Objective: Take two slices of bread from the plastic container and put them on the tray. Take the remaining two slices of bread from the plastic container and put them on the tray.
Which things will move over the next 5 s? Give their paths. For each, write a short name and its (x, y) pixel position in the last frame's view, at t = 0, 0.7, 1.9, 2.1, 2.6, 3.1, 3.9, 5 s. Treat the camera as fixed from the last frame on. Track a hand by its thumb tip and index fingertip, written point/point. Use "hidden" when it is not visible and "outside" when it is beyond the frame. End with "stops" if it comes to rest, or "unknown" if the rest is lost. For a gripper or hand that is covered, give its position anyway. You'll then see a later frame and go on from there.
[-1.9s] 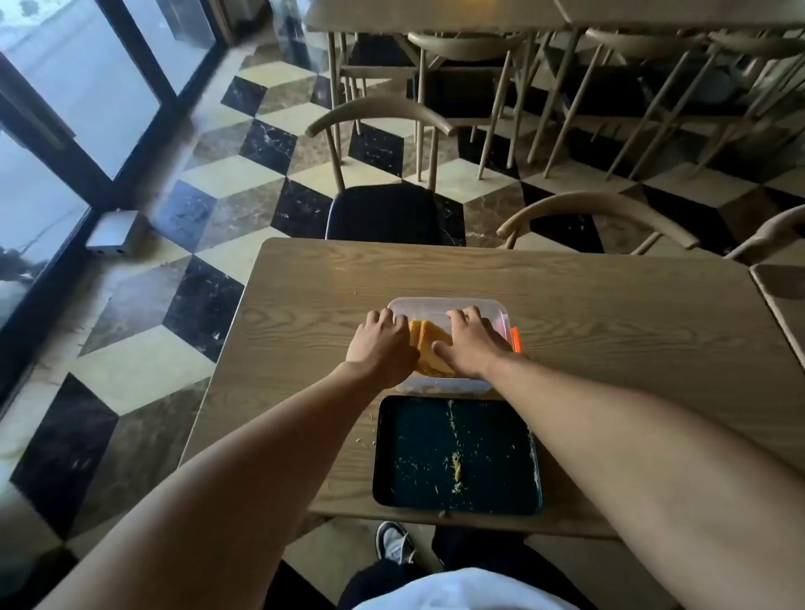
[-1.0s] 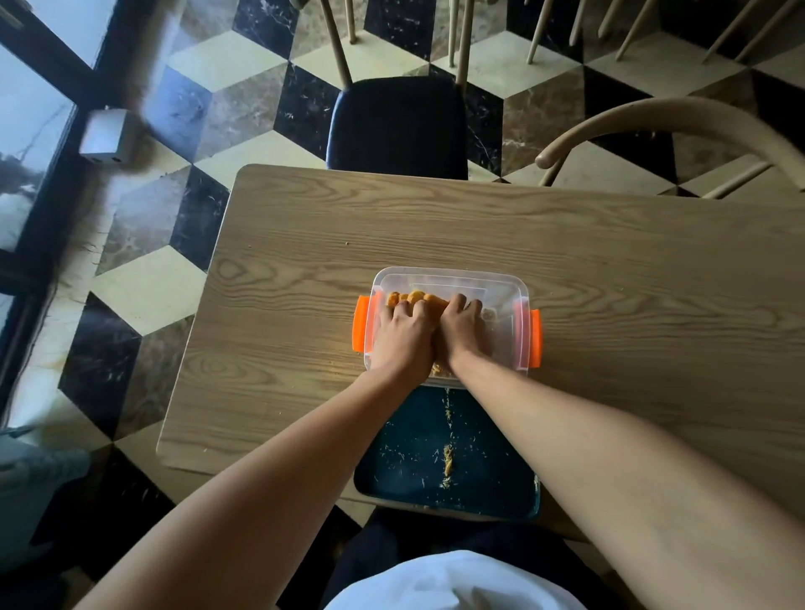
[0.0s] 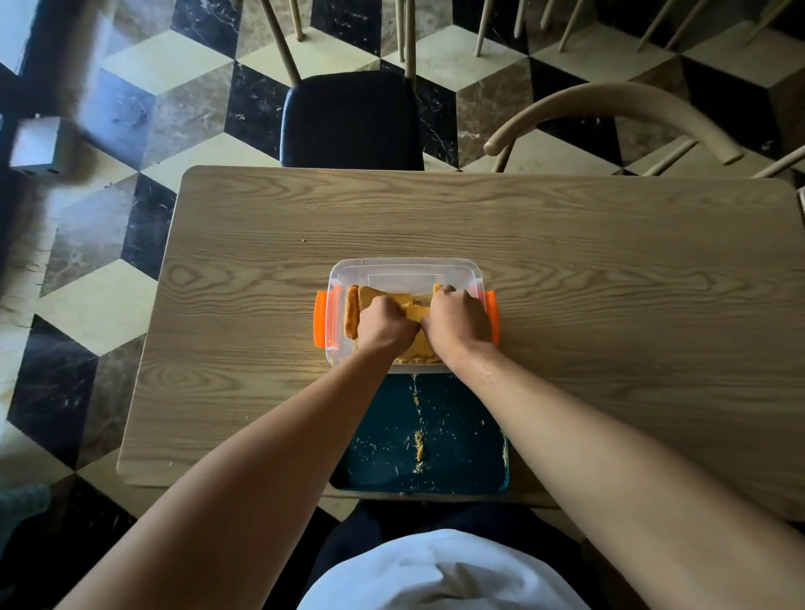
slice of bread: (413, 327) (387, 313) (383, 414) (389, 408) stops
slice of bread: (440, 306) (456, 320) (449, 410) stops
slice of bread: (352, 312) (352, 312) (352, 312) (352, 312) (353, 302) (353, 301) (355, 300) (400, 305)
slice of bread: (375, 303) (375, 303) (375, 303) (375, 303) (378, 308) (378, 305) (379, 301) (423, 299)
left hand: (411, 330)/(404, 328) (371, 316)/(369, 310) (371, 409)/(361, 392) (371, 367)/(367, 355) (375, 333)/(387, 313) (390, 318)/(396, 306) (384, 321)/(375, 319) (413, 308)/(410, 310)
right hand: (441, 310)/(447, 302) (473, 325)/(484, 322) (481, 411)/(479, 399) (438, 380)/(433, 372) (368, 320)/(402, 304) (385, 302)/(404, 307) (371, 322)/(407, 304) (427, 309)/(435, 294)

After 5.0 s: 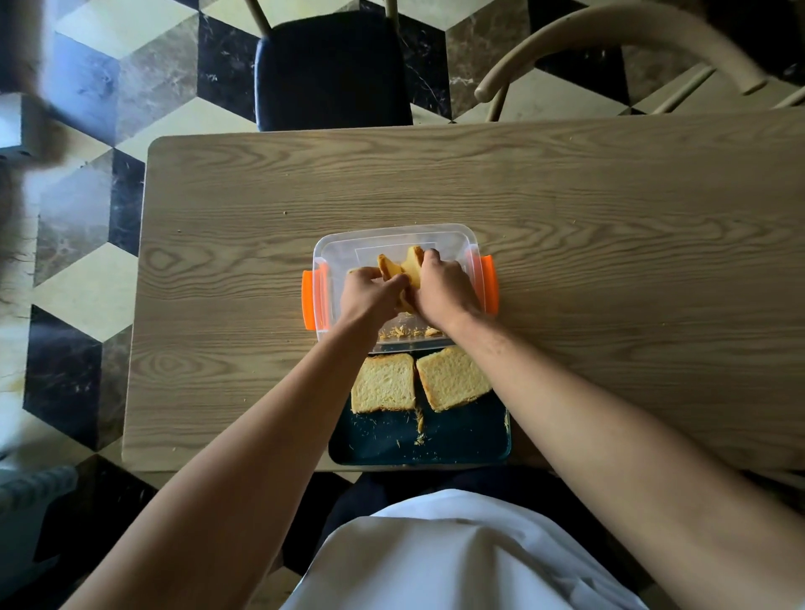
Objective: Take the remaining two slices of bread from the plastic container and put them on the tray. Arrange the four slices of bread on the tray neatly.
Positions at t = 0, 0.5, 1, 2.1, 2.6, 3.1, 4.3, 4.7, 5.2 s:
slice of bread: (384, 384) (384, 384) (384, 384) (376, 386) (373, 383) (364, 377) stops
slice of bread: (391, 277) (373, 275) (352, 411) (368, 442) (368, 442) (368, 442) (368, 442) (354, 438) (361, 445)
slice of bread: (413, 270) (427, 270) (470, 418) (459, 437) stops
left hand: (404, 280)/(401, 282) (372, 287)/(369, 276) (342, 435)/(341, 406) (355, 399)/(339, 375) (353, 408)/(357, 406) (356, 409)/(340, 375) (358, 423)/(342, 377) (332, 436)/(332, 412) (344, 449)/(341, 423)
right hand: (420, 279)/(428, 263) (432, 282)/(443, 271) (481, 428)/(478, 411) (398, 398)/(411, 386) (381, 397)/(400, 405) (371, 395)/(380, 398) (361, 395)/(373, 376) (379, 429)/(396, 398) (380, 440)/(395, 418)

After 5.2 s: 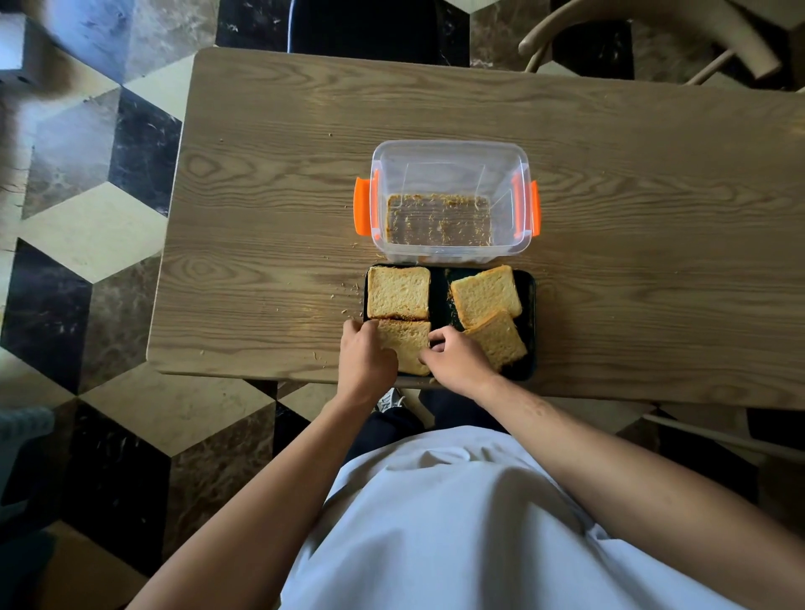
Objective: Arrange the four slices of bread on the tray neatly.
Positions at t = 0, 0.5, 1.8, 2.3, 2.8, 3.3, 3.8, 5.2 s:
slice of bread: (485, 296) (485, 296) (486, 299) (501, 296) stops
left hand: (380, 355)/(376, 333) (391, 371)/(395, 330) (470, 317)/(476, 320) (484, 312)/(488, 317) (483, 306)/(488, 311) (467, 336)/(474, 340) (484, 333)/(483, 343) (479, 347)/(478, 327)
right hand: (417, 346)/(428, 333) (412, 347)/(423, 322) (505, 318)/(522, 294) (513, 313)/(534, 296) (514, 314)/(536, 294) (510, 345)/(520, 331) (516, 351)/(534, 333) (521, 361)/(531, 329)

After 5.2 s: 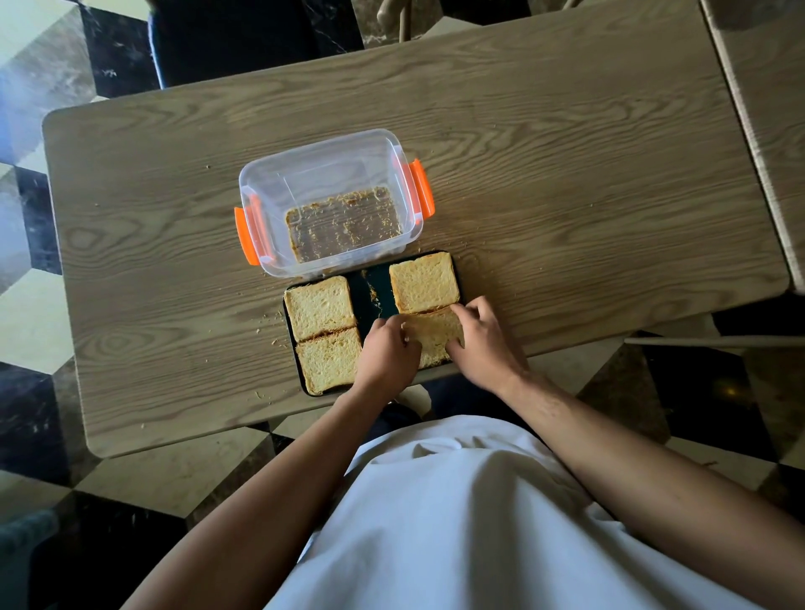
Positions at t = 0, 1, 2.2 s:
left hand: (410, 340)/(408, 320) (356, 348)/(352, 309) (365, 353)/(328, 312)
right hand: (454, 342)/(457, 307) (423, 341)/(402, 299) (405, 334)/(411, 288)

